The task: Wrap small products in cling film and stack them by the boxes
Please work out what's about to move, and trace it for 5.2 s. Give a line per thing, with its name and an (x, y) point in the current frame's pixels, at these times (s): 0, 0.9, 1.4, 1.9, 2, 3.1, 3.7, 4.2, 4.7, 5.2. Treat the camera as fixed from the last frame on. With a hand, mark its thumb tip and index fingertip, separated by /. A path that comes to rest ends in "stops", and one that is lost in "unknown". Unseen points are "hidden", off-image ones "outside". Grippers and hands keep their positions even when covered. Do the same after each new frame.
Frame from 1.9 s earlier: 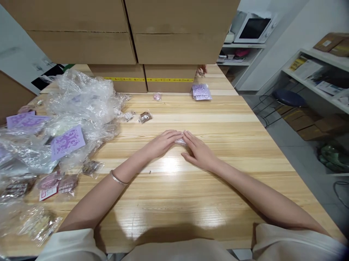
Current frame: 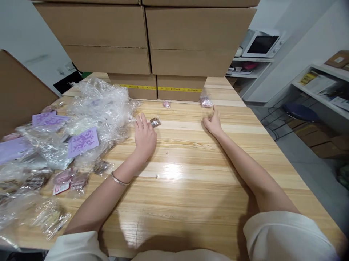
clear cling film sheet: hidden (188, 125) (190, 155) (190, 146) (192, 146) (193, 148) (194, 152) (197, 165) (191, 157) (199, 162)
small brown product packet: (155, 122) (155, 122) hidden hidden hidden (158, 125) (198, 153) (193, 148) stops
small silvery product packet: (139, 121) (139, 121) (139, 121) (139, 121) (139, 121) hidden (199, 153) (193, 153) stops
left hand: (154, 131)/(155, 122) (183, 137)/(181, 130) (158, 117)/(153, 116) (161, 127)/(158, 118) (161, 126)/(159, 118) (157, 129)/(155, 124) (194, 157)/(195, 153) (179, 141)/(175, 129) (147, 121)/(147, 109) (188, 177)/(184, 153)
right hand: (204, 119)/(213, 106) (199, 125)/(193, 119) (203, 134)/(203, 135) (194, 133)/(195, 119) (185, 142)/(185, 127) (176, 170)/(181, 148) (178, 183)/(182, 161) (206, 143)/(210, 141) (226, 154)/(230, 160) (193, 159)/(195, 146)

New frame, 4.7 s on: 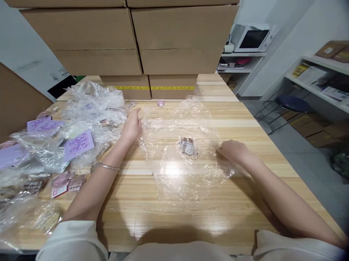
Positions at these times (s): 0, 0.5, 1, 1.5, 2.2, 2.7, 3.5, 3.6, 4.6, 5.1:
clear cling film sheet: (184, 154) (192, 157) (187, 158) (187, 158) (188, 156) (180, 141) (175, 134) (176, 134) (183, 133) (182, 132)
small brown product packet: (187, 144) (187, 145) (186, 144) (181, 147) (177, 147) stops
small silvery product packet: (189, 149) (187, 150) (199, 145) (195, 145) (191, 146) stops
left hand: (141, 121)/(140, 109) (183, 173)/(178, 150) (165, 173)/(172, 155) (175, 187)/(181, 171) (161, 189)/(164, 188) (149, 139)/(150, 140) (194, 153)/(195, 142) (192, 152)/(194, 142) (158, 154)/(161, 139) (148, 149)/(157, 145)
right hand: (219, 149)/(224, 154) (187, 155)/(189, 142) (199, 151)/(197, 141) (180, 153)/(176, 143) (204, 190)/(197, 186) (210, 140)/(210, 142) (196, 136)/(185, 124) (191, 144)/(183, 130) (206, 150)/(204, 135) (208, 149)/(199, 144)

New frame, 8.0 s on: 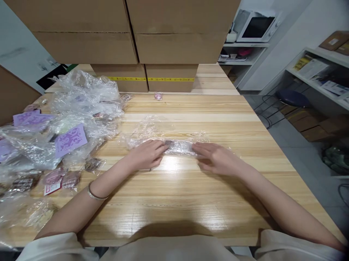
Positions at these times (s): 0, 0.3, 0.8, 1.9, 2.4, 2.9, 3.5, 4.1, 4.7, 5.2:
clear cling film sheet: (179, 146) (175, 145) (179, 143) (177, 139) (190, 138) (189, 140) (190, 140) (189, 138) (195, 139) (190, 138)
left hand: (160, 154)/(168, 148) (143, 144)/(151, 144) (144, 136)/(146, 133) (159, 133)/(156, 140) (182, 148)/(185, 136) (187, 152)/(185, 143) (186, 151)/(187, 140) (193, 158)/(200, 141) (193, 158)/(195, 142) (193, 158)/(195, 142)
right hand: (202, 158)/(193, 147) (208, 153)/(195, 148) (211, 140)/(211, 137) (189, 158)/(183, 144) (201, 142)/(193, 141) (190, 149)/(190, 129) (196, 146)/(197, 148) (199, 146)/(190, 144) (195, 162)/(204, 158) (201, 139)/(200, 131)

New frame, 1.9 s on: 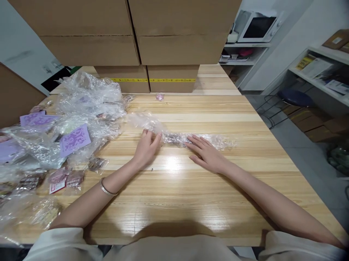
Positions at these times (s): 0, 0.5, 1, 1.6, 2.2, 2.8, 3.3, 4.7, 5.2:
clear cling film sheet: (179, 138) (192, 137) (191, 139) (191, 139) (190, 138) (197, 138) (192, 137) (182, 137) (185, 136)
left hand: (160, 133)/(157, 140) (184, 148)/(186, 136) (189, 151)/(187, 143) (187, 151)/(189, 140) (195, 158)/(201, 141) (195, 157)/(196, 142) (195, 157)/(197, 142) (169, 145)/(180, 141) (173, 132)/(173, 131)
right hand: (190, 157)/(185, 144) (203, 142)/(195, 141) (192, 148)/(192, 128) (197, 146)/(198, 147) (200, 146)/(192, 144) (197, 162)/(205, 158) (202, 138)/(201, 131) (190, 152)/(184, 140) (193, 142)/(193, 133)

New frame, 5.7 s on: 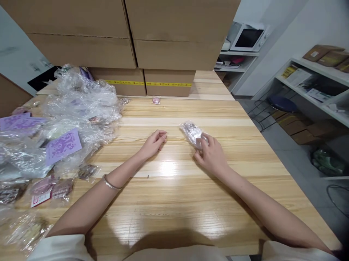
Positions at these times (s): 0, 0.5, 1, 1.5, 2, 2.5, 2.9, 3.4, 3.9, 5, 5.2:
clear cling film sheet: (193, 134) (199, 117) (194, 97) stops
clear cling film sheet: hidden hidden (98, 107) (98, 104) (119, 106) (135, 110) (136, 110) (135, 109) (181, 102) (195, 144) (191, 142)
left hand: (167, 136)/(167, 134) (168, 137)/(169, 135) (166, 137)/(168, 136) (125, 126)/(120, 118) (162, 137)/(160, 125) (172, 147)/(172, 135) (171, 147)/(171, 136) (171, 147)/(169, 136) (142, 127)/(137, 121) (180, 142)/(175, 142) (171, 138)/(166, 137)
right hand: (198, 149)/(198, 138) (202, 127)/(199, 121) (194, 107)/(194, 100) (182, 133)/(183, 123) (184, 131)/(180, 124) (182, 130)/(176, 127) (181, 130)/(175, 129) (152, 117)/(147, 117) (200, 110)/(206, 106) (199, 126)/(194, 131) (211, 118)/(208, 123)

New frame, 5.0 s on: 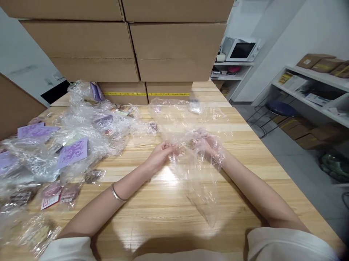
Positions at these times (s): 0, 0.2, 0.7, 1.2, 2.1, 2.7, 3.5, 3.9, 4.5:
clear cling film sheet: (194, 149) (191, 147) (196, 152) (195, 152) (196, 152) (196, 152) (193, 153) (196, 163) (195, 165)
small pink product packet: (157, 109) (157, 109) (157, 109) (157, 109) (157, 109) (161, 109) (163, 104) (186, 136) (180, 143)
small dark pink product packet: (152, 127) (152, 127) (152, 127) (152, 127) (158, 126) (160, 118) (162, 105) (183, 137) (179, 145)
left hand: (179, 146)/(175, 147) (171, 143)/(167, 142) (159, 152)/(156, 156) (151, 137)/(148, 130) (158, 129)/(156, 124) (161, 113)/(158, 108) (163, 110)/(162, 100) (189, 142)/(191, 132) (176, 148)/(182, 141)
right hand: (198, 132)/(193, 137) (209, 124)/(206, 128) (219, 144)/(221, 137) (175, 151)/(172, 137) (176, 146)/(184, 132) unknown

